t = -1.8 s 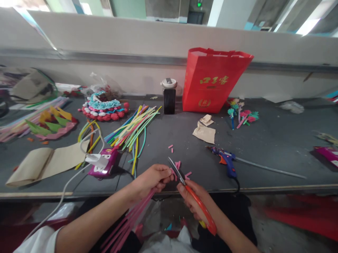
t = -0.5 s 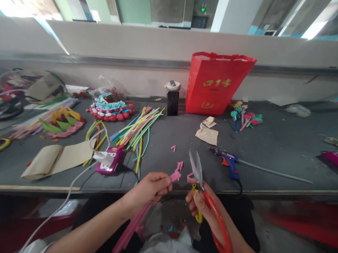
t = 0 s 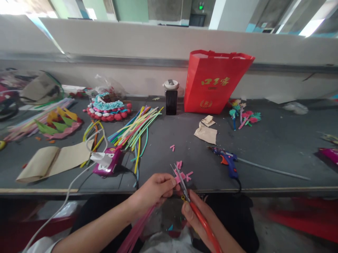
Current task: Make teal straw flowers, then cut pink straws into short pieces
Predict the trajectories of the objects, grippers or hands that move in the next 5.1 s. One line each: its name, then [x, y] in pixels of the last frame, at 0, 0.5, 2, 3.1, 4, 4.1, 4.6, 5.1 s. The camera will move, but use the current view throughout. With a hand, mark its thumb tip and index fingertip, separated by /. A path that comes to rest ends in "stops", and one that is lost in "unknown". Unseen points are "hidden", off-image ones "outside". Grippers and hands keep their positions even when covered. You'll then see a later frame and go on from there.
red and yellow scissors: [192, 207] [193, 205] [195, 187] [199, 203] [195, 205] [194, 205] [193, 200] [191, 185]
bunch of pink straws: [149, 212] [151, 210] [147, 206] [148, 203] [151, 210] [150, 209] [151, 205] [150, 191]
left hand: [180, 179]/[177, 190] [183, 178]/[180, 190] [178, 173]/[176, 184] [171, 173]/[168, 183] [182, 182]/[181, 192] [183, 181]/[181, 192] [182, 177]/[179, 187] [175, 165]/[173, 171]
right hand: [184, 201]/[177, 191] [183, 200]/[178, 188] [181, 186]/[182, 179] [192, 206]/[183, 187] [186, 203]/[177, 192] [184, 202]/[177, 189] [184, 194]/[177, 188] [177, 175]/[179, 185]

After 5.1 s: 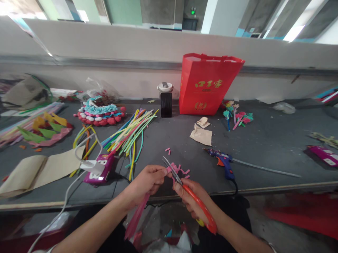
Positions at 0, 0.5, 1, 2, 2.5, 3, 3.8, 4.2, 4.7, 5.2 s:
red and yellow scissors: [188, 190] [191, 187] [195, 208] [191, 211] [192, 205] [195, 201] [199, 195] [190, 217] [206, 217] [194, 219]
bunch of pink straws: [145, 200] [144, 204] [147, 237] [148, 218] [149, 214] [149, 197] [149, 216] [147, 238] [143, 210] [153, 220]
left hand: [171, 170]/[170, 176] [171, 173]/[169, 181] [184, 209]/[182, 226] [175, 187]/[176, 196] [177, 183]/[177, 191] [173, 170]/[172, 176] [178, 189]/[176, 198] [183, 215]/[183, 228] [164, 183]/[164, 193] [178, 188]/[179, 199]
right hand: [173, 182]/[176, 191] [175, 187]/[176, 183] [181, 214]/[177, 195] [182, 210]/[175, 200] [181, 198]/[175, 194] unknown

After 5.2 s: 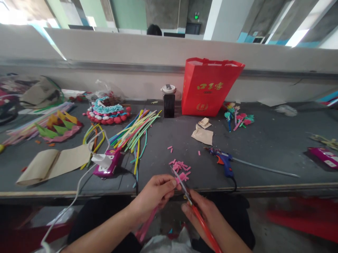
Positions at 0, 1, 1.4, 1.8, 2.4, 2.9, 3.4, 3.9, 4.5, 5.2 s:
red and yellow scissors: [193, 208] [190, 195] [189, 184] [189, 194] [192, 206] [197, 193] [190, 201] [191, 199] [189, 194] [188, 188]
bunch of pink straws: [157, 206] [155, 196] [156, 187] [157, 206] [157, 216] [156, 195] [156, 199] [157, 198] [157, 192] [156, 184]
left hand: [180, 179]/[180, 189] [179, 171]/[177, 180] [176, 165]/[176, 171] [184, 186]/[178, 191] [182, 205]/[182, 220] [174, 179]/[171, 190] [177, 174]/[177, 183] [180, 176]/[179, 185] [179, 171]/[177, 180] [176, 167]/[175, 175]
right hand: [183, 205]/[176, 193] [179, 189]/[179, 192] [177, 178]/[179, 184] [183, 195]/[179, 175] [185, 207]/[176, 196] [184, 192]/[183, 183] [179, 198]/[177, 191] [181, 195]/[177, 188] [179, 189]/[176, 187] [176, 182]/[178, 189]

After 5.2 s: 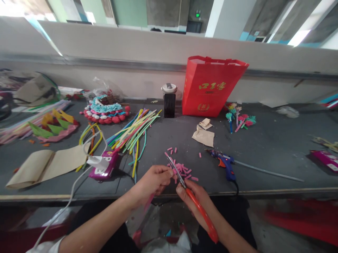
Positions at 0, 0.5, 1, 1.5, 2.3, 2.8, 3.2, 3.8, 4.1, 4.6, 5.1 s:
red and yellow scissors: [189, 193] [197, 190] [189, 207] [191, 213] [191, 208] [191, 206] [190, 201] [187, 185] [188, 185] [190, 190] [192, 186]
bunch of pink straws: [156, 190] [157, 196] [158, 211] [157, 217] [161, 199] [162, 197] [162, 191] [157, 184] [157, 184] [157, 188] [158, 189]
left hand: [177, 171]/[175, 179] [178, 178]/[177, 186] [186, 201]/[180, 208] [182, 208]/[179, 220] [180, 179]/[178, 188] [182, 180]/[179, 189] [179, 177]/[177, 186] [172, 167]/[170, 173] [171, 167]/[170, 173] [172, 172]/[171, 177] [176, 173]/[175, 181]
right hand: [176, 188]/[179, 194] [182, 191]/[183, 180] [185, 202]/[178, 182] [184, 209]/[176, 195] [180, 206]/[176, 193] [181, 201]/[176, 194] [178, 195]/[177, 197] [173, 178]/[178, 190] [174, 179]/[182, 189] [174, 186]/[184, 195] [177, 186]/[178, 183]

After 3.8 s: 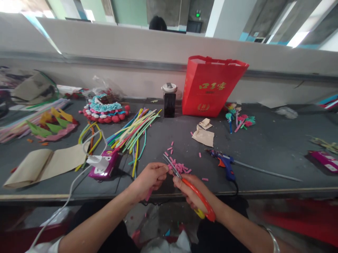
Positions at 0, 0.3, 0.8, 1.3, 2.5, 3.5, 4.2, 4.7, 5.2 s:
red and yellow scissors: [187, 184] [188, 184] [191, 190] [193, 186] [204, 200] [194, 204] [192, 203] [189, 193] [192, 182]
bunch of pink straws: [157, 183] [157, 183] [157, 187] [158, 188] [168, 181] [169, 187] [168, 185] [166, 178] [166, 168]
left hand: [172, 167]/[170, 173] [172, 166]/[171, 173] [173, 171]/[171, 177] [176, 173]/[175, 180] [175, 176]/[173, 185] [181, 182]/[181, 190] [180, 180]/[178, 188] [177, 172]/[175, 180] [178, 163]/[174, 169]
right hand: [173, 178]/[178, 189] [174, 178]/[182, 188] [174, 185]/[185, 195] [178, 186]/[178, 182] [195, 197]/[187, 186] [182, 202]/[176, 190] [178, 201]/[174, 186] [177, 186]/[176, 192] [179, 175]/[179, 184]

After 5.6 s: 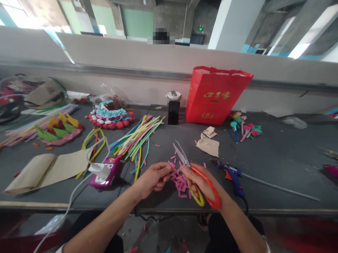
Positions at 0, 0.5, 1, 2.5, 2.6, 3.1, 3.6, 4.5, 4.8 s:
red and yellow scissors: [195, 175] [191, 178] [193, 185] [188, 185] [187, 185] [188, 192] [187, 206] [190, 198] [190, 193]
bunch of pink straws: [166, 172] [174, 181] [177, 186] [172, 165] [173, 165] [174, 168] [168, 180] [169, 176] [171, 176]
left hand: [175, 166]/[171, 171] [183, 175]/[176, 182] [185, 182]/[185, 190] [174, 167]/[176, 171] [174, 166]/[175, 172] [174, 171]/[177, 177] [171, 179]/[170, 188] [176, 174]/[172, 181] [178, 172]/[173, 181]
right hand: [183, 167]/[184, 175] [184, 177]/[182, 161] [187, 184]/[182, 171] [175, 185]/[179, 167] [175, 185]/[179, 168] [176, 190]/[177, 183] [173, 196]/[173, 204] [180, 182]/[175, 194] [180, 177]/[175, 191]

